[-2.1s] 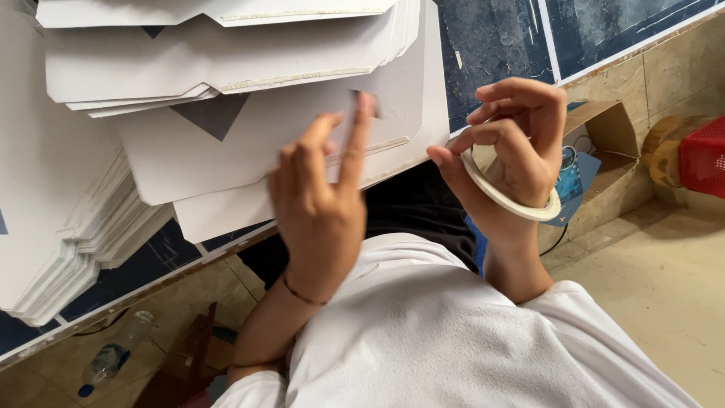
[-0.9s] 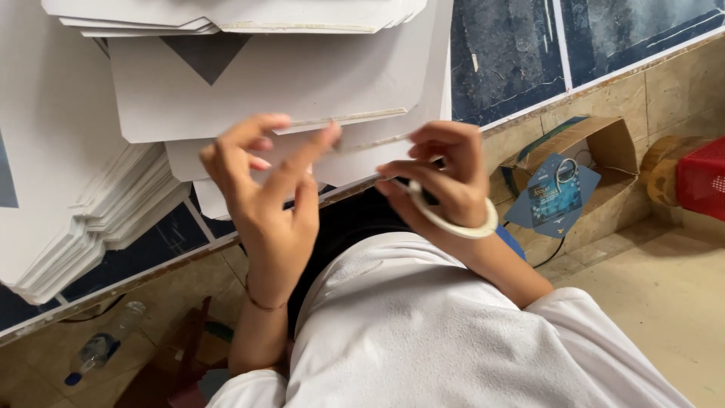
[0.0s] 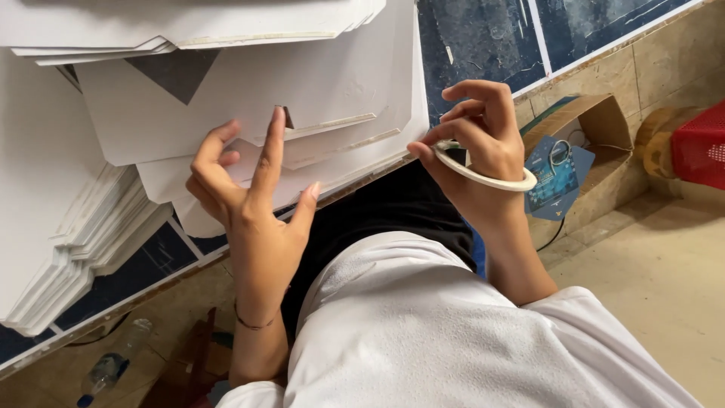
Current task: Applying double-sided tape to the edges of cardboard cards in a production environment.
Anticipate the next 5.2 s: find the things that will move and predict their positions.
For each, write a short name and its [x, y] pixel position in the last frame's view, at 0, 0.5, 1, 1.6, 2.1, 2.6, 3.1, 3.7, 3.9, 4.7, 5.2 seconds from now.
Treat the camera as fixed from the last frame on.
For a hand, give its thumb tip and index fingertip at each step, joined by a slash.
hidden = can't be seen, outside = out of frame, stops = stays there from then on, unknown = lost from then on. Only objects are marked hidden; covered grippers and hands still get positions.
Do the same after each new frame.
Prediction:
roll of double-sided tape: [484, 165] [508, 169] [468, 147] [446, 205] [403, 207] [423, 201] [496, 159] [499, 169] [472, 158] [470, 190] [467, 210]
small cutting blade: [284, 117] [333, 85] [366, 135] [304, 127] [203, 123] [236, 111] [269, 107] [325, 78] [289, 43] [386, 121] [275, 138]
white die-cut card: [297, 184] [289, 192] [261, 158] [206, 122] stops
white die-cut card: hidden hidden [289, 183] [289, 183] [289, 183] [289, 183] [289, 183] [280, 181] [254, 162] [261, 152] [240, 156]
left hand: [319, 181]/[283, 117] [289, 137]/[330, 96] [337, 157]/[372, 131] [292, 163]/[279, 136] [304, 178]/[201, 130] [322, 184]/[224, 116] [340, 181]/[265, 109] [275, 136]/[315, 94] [235, 114]/[277, 56] [367, 152]/[382, 116] [264, 182]/[260, 145]
right hand: [410, 140]/[427, 142] [418, 137]/[445, 139] [404, 121]/[407, 124] [373, 179]/[374, 174] [323, 190]/[325, 191] [346, 175]/[348, 154] [412, 136]/[435, 138] [408, 131]/[440, 128] [384, 127]/[413, 120] [404, 155]/[412, 156] [400, 172]/[400, 169]

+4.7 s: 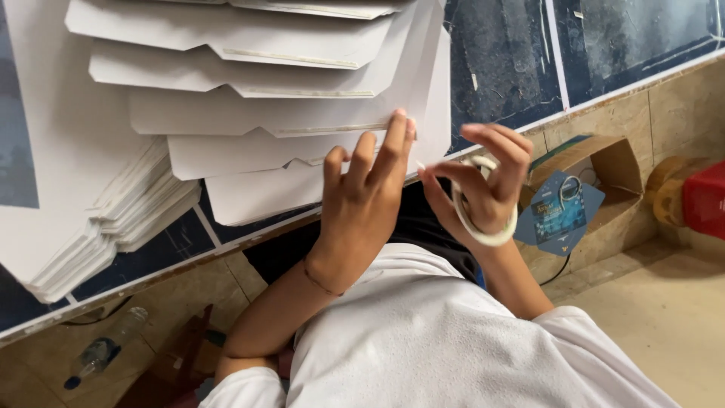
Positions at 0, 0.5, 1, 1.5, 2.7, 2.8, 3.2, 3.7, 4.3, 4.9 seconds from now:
roll of double-sided tape: [485, 202] [481, 218] [439, 210] [416, 207] [529, 191] [517, 182] [493, 163] [490, 176] [484, 211] [421, 209]
small cutting blade: [411, 130] [311, 132] [297, 103] [292, 119] [380, 118] [356, 97] [346, 92] [400, 132] [358, 156] [306, 117]
white die-cut card: [289, 148] [250, 103] stops
white die-cut card: [306, 188] [306, 188] [306, 188] [306, 188] [306, 188] [309, 176] [281, 145] [290, 144] [252, 107] [252, 107]
left hand: [390, 157]/[408, 126] [293, 173]/[301, 135] [338, 168]/[289, 105] [332, 184]/[285, 121] [322, 144]/[376, 118] [295, 132]/[349, 100] [301, 129]/[339, 96] [382, 152]/[402, 126] [319, 168]/[358, 148] [338, 183]/[300, 118]
right hand: [425, 163]/[432, 165] [421, 177]/[422, 174] [370, 182]/[371, 182] [345, 185]/[346, 187] [452, 148]/[473, 147] [442, 143]/[465, 139] [428, 126]/[431, 125] [430, 134]/[429, 133] [425, 168]/[428, 164] [347, 182]/[352, 187]

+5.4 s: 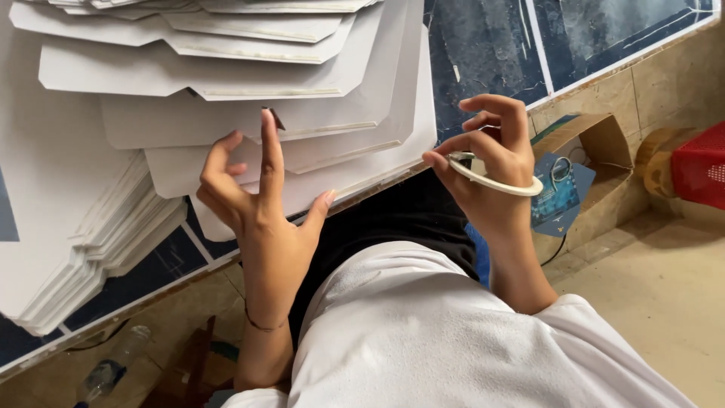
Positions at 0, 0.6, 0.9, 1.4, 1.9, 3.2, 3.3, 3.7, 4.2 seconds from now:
roll of double-sided tape: [494, 173] [505, 177] [475, 161] [474, 180] [420, 221] [492, 169] [491, 171] [495, 167] [476, 157]
small cutting blade: [275, 119] [318, 91] [313, 91] [395, 137] [270, 130] [319, 118] [328, 108] [340, 83] [384, 136]
white die-cut card: [308, 186] [295, 185] [267, 166] [284, 161] stops
white die-cut card: hidden hidden [326, 186] [326, 186] [326, 186] [326, 186] [326, 186] [283, 187] [277, 160]
left hand: [339, 189]/[272, 121] [266, 143]/[308, 98] [273, 140]/[309, 96] [381, 156]/[399, 133] [310, 175]/[264, 134] [356, 186]/[319, 119] [374, 181]/[327, 114] [282, 133]/[330, 88] [357, 155]/[388, 135]
right hand: [426, 151]/[440, 153] [428, 136]/[447, 142] [405, 134]/[420, 135] [416, 143]/[417, 142] [351, 200]/[350, 199] [422, 149]/[439, 150] [420, 150]/[440, 149] [416, 134]/[437, 136] [420, 129]/[418, 133]

